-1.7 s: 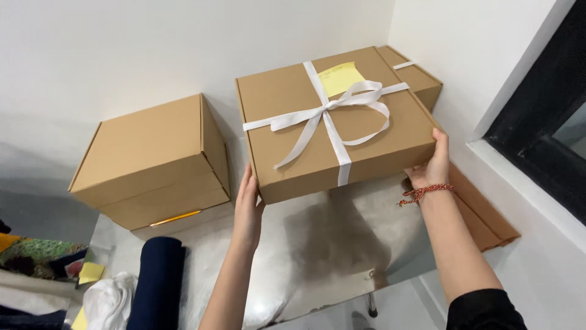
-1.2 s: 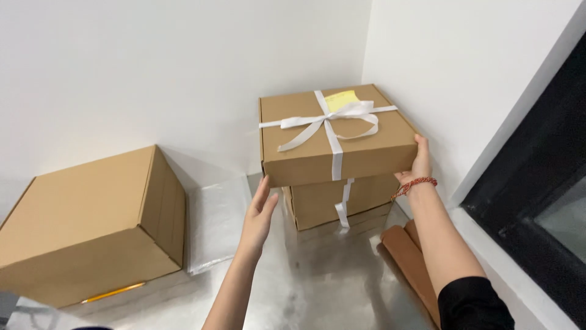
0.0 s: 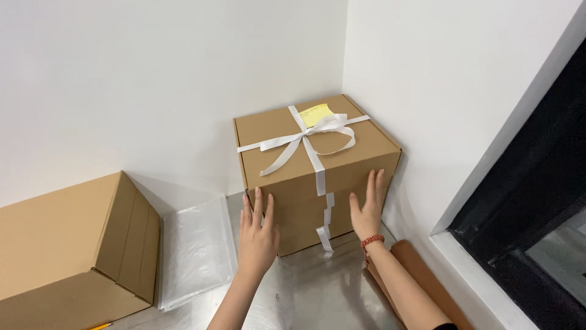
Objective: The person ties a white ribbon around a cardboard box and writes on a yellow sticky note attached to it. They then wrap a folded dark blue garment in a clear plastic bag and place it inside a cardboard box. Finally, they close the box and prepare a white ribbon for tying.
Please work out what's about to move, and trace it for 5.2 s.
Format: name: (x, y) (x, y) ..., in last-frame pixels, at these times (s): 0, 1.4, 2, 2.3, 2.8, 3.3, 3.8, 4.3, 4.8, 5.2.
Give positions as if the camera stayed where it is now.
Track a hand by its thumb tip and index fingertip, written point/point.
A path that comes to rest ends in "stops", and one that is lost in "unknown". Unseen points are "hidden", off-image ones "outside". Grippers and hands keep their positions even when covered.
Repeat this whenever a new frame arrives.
cardboard box with white ribbon bow and yellow note: (317, 148) (300, 173) (300, 173) (300, 173) (300, 173) (300, 173) hidden hidden hidden hidden
clear plastic zip bag: hidden hidden hidden hidden hidden (197, 245) (200, 286) outside outside outside
left hand: (272, 227)/(272, 198) outside outside outside outside outside/(171, 327) outside outside outside outside
right hand: (354, 194)/(373, 169) (235, 269)/(247, 233) (219, 329)/(235, 301) (213, 325)/(230, 295) (221, 285)/(240, 270) (224, 284)/(235, 273) outside outside outside outside

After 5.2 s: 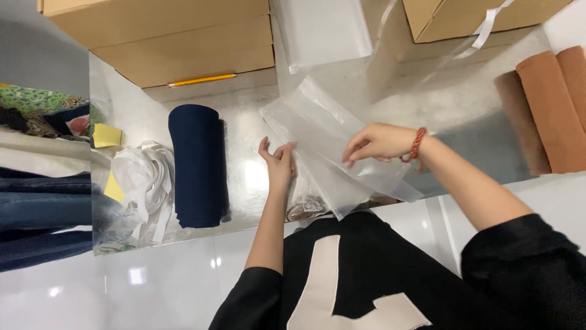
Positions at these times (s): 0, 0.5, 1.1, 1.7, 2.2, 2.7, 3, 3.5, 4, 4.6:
clear plastic zip bag: (322, 160) (341, 116) (363, 136) (369, 124) (368, 127) (360, 122) (366, 123) (376, 123) (375, 118) (365, 116)
clear plastic zip bag: (353, 138) (355, 23) (333, 52) stops
left hand: (289, 145)/(268, 139) (318, 158)/(321, 159) (298, 152)/(305, 154) (310, 160)/(306, 166) (306, 162)/(305, 173) (296, 155)/(297, 167) (299, 157)/(299, 170) (358, 171)/(350, 144) (348, 158)/(345, 143) (348, 141)/(356, 114)
right hand: (354, 157)/(346, 163) (350, 42)/outside (356, 134)/(360, 116) (315, 180)/(314, 163) (311, 170)/(310, 166) (380, 155)/(383, 156) (432, 160)/(436, 161) (438, 159)/(443, 161) (441, 163)/(442, 145) (338, 100)/(345, 77)

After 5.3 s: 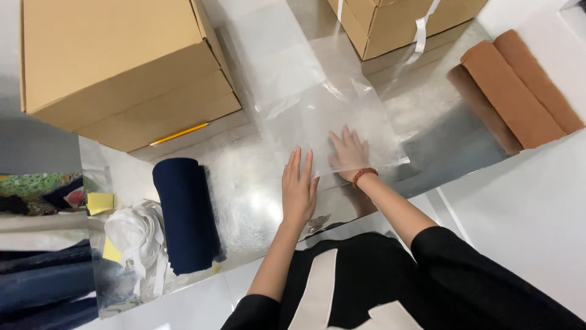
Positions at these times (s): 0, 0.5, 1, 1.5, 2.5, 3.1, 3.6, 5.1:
clear plastic zip bag: (334, 124) (343, 124) (343, 128) (341, 133) (341, 133) (341, 133) (341, 130) (354, 120)
rolled dark blue garment: (185, 215) (185, 215) (187, 207) (214, 201) (331, 178) (405, 177) (425, 167) (385, 141)
left hand: (316, 175)/(310, 150) (339, 175)/(326, 153) (184, 197)/(155, 196) (224, 195)/(190, 192) (321, 156)/(330, 164) (389, 168)/(378, 178) (341, 189)/(339, 187) (376, 188)/(394, 169)
right hand: (330, 158)/(328, 133) (371, 173)/(370, 151) (376, 174)/(372, 155) (346, 191)/(347, 195) (369, 154)/(327, 167) (404, 166)/(396, 160) (418, 159)/(411, 145) (387, 129)/(377, 140)

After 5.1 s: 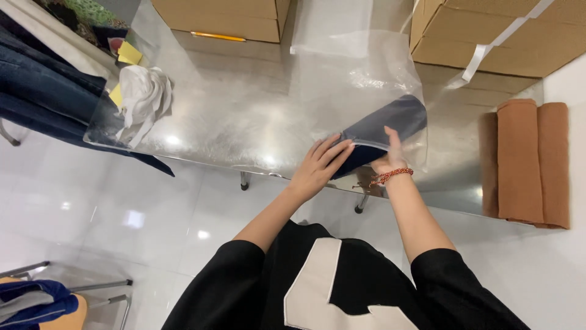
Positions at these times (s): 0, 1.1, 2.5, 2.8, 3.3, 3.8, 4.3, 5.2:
clear plastic zip bag: (359, 101) (356, 105) (358, 106) (351, 101) (352, 105) (347, 119) (336, 133) (330, 132)
rolled dark blue garment: (375, 135) (353, 110) (341, 63) (338, 47) (338, 56) (338, 56) (338, 56) (329, 83)
left hand: (334, 158)/(354, 146) (307, 184)/(286, 146) (305, 155)/(284, 146) (301, 149)/(287, 140) (297, 158)/(297, 162) (294, 164)/(293, 166) (279, 191)/(270, 196) (314, 120)/(311, 98)
right hand: (383, 125)/(372, 134) (362, 99)/(384, 120) (320, 96)/(316, 73) (324, 81)/(315, 54) (343, 119)/(352, 102) (379, 180)/(373, 169) (405, 150)/(395, 142) (335, 109)/(335, 95)

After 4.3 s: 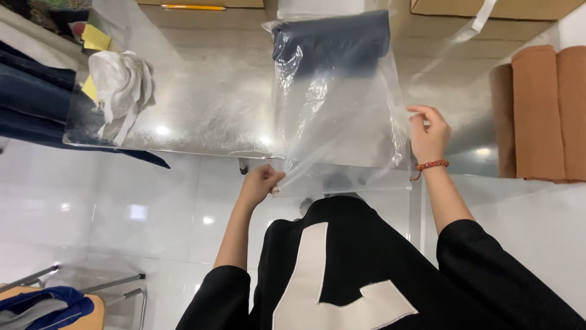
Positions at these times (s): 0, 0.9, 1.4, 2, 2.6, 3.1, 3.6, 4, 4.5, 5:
clear plastic zip bag: (341, 105) (333, 101) (333, 102) (336, 97) (338, 92) (334, 90) stops
rolled dark blue garment: (331, 44) (329, 54) (329, 60) (327, 55) stops
left hand: (285, 174)/(276, 181) (315, 93)/(309, 68) (310, 108)/(307, 84) (316, 100)/(314, 79) (326, 91)/(320, 72) (312, 88)/(299, 72) (303, 95)/(290, 75) (306, 93)/(292, 75) (312, 102)/(319, 75) (305, 92)/(294, 74)
right hand: (418, 117)/(407, 109) (338, 79)/(336, 62) (343, 85)/(339, 69) (347, 89)/(348, 71) (326, 87)/(320, 71) (361, 80)/(361, 69) (362, 82)/(369, 63) (366, 84)/(377, 66) (325, 92)/(323, 74) (370, 80)/(379, 65)

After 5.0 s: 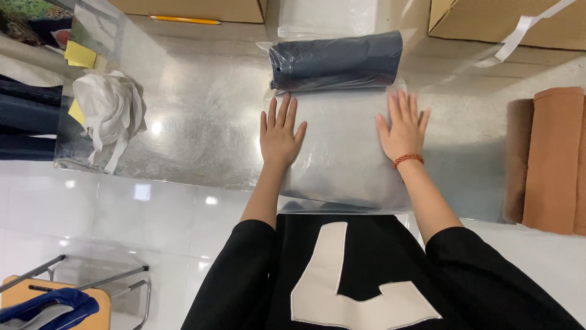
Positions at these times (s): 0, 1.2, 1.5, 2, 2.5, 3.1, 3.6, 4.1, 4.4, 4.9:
clear plastic zip bag: (337, 121) (338, 141) (339, 145) (341, 150) (341, 148) (349, 156) (352, 158) (347, 160) (346, 158) (344, 154)
left hand: (306, 123)/(295, 100) (281, 200)/(255, 190) (277, 203)/(275, 203) (324, 209)/(326, 212) (414, 209)/(409, 211) (413, 212)/(412, 216) (412, 213)/(407, 215) (380, 211)/(379, 215) (328, 212)/(330, 216) (271, 215)/(276, 219)
right hand: (377, 113)/(389, 94) (392, 189)/(414, 170) (406, 192)/(410, 192) (409, 208)/(409, 206) (410, 204)/(411, 207) (411, 203)/(413, 208) (414, 204)/(414, 211) stops

